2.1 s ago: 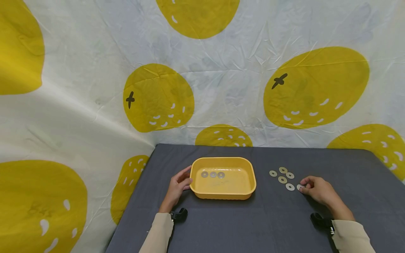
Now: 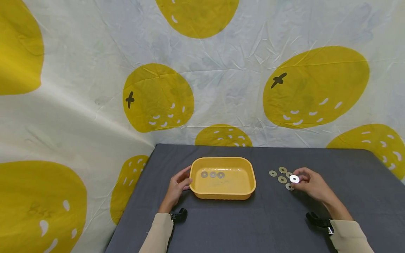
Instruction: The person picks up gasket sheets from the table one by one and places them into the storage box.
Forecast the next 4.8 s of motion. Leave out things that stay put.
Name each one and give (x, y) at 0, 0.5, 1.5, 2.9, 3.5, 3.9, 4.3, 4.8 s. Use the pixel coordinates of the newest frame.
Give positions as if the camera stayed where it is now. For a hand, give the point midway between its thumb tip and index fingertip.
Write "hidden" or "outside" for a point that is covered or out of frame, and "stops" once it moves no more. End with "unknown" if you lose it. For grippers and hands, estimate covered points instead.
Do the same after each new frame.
silver metal washer: (294, 179) (291, 176) (285, 175) (240, 165) (230, 163) (226, 166) stops
right hand: (297, 181) (293, 179) (287, 176) (244, 167) (233, 166) (230, 168) stops

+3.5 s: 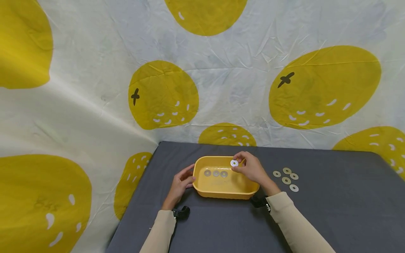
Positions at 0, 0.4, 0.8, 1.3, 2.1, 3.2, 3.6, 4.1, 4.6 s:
silver metal washer: (234, 163) (230, 165) (230, 167) (231, 167) (231, 170) (232, 174) stops
right hand: (237, 165) (234, 167) (233, 169) (234, 170) (234, 172) (248, 158) (285, 160) (302, 174) (301, 176)

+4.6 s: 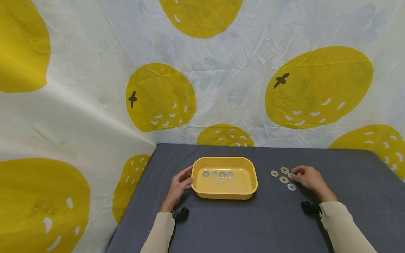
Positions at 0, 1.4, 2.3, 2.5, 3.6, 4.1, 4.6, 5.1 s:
silver metal washer: (292, 175) (288, 168) (271, 163) (267, 161) (252, 157) (239, 161) (227, 163) (216, 165)
right hand: (298, 175) (291, 170) (274, 165) (270, 163) (255, 158) (243, 163) (230, 165) (219, 167)

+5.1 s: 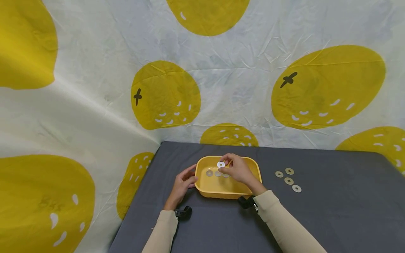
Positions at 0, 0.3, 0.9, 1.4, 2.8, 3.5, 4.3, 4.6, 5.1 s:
silver metal washer: (221, 164) (215, 166) (208, 169) (206, 172) (207, 180) stops
right hand: (223, 167) (217, 169) (211, 172) (208, 174) (209, 177) (236, 158) (295, 168) (295, 172) (296, 172)

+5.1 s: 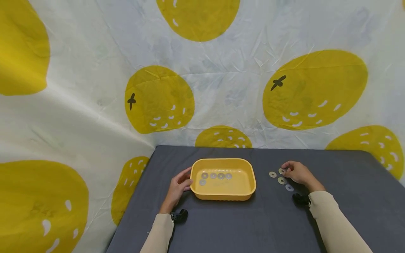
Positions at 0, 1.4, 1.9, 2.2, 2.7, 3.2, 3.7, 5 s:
silver metal washer: (282, 171) (286, 168) (283, 165) (278, 163) (270, 162) (264, 160) (260, 160) (236, 164)
right hand: (289, 172) (289, 170) (286, 166) (281, 165) (273, 163) (267, 162) (263, 161) (239, 165)

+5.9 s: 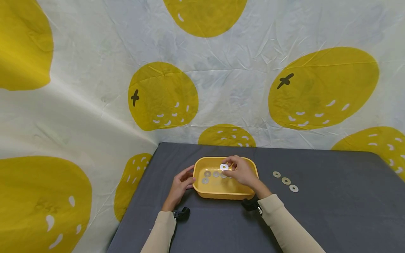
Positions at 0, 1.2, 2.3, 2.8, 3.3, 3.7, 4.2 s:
silver metal washer: (224, 167) (212, 174) (213, 178) (214, 181) stops
right hand: (226, 169) (215, 176) (215, 181) (216, 181) (221, 169) (259, 161) (292, 174)

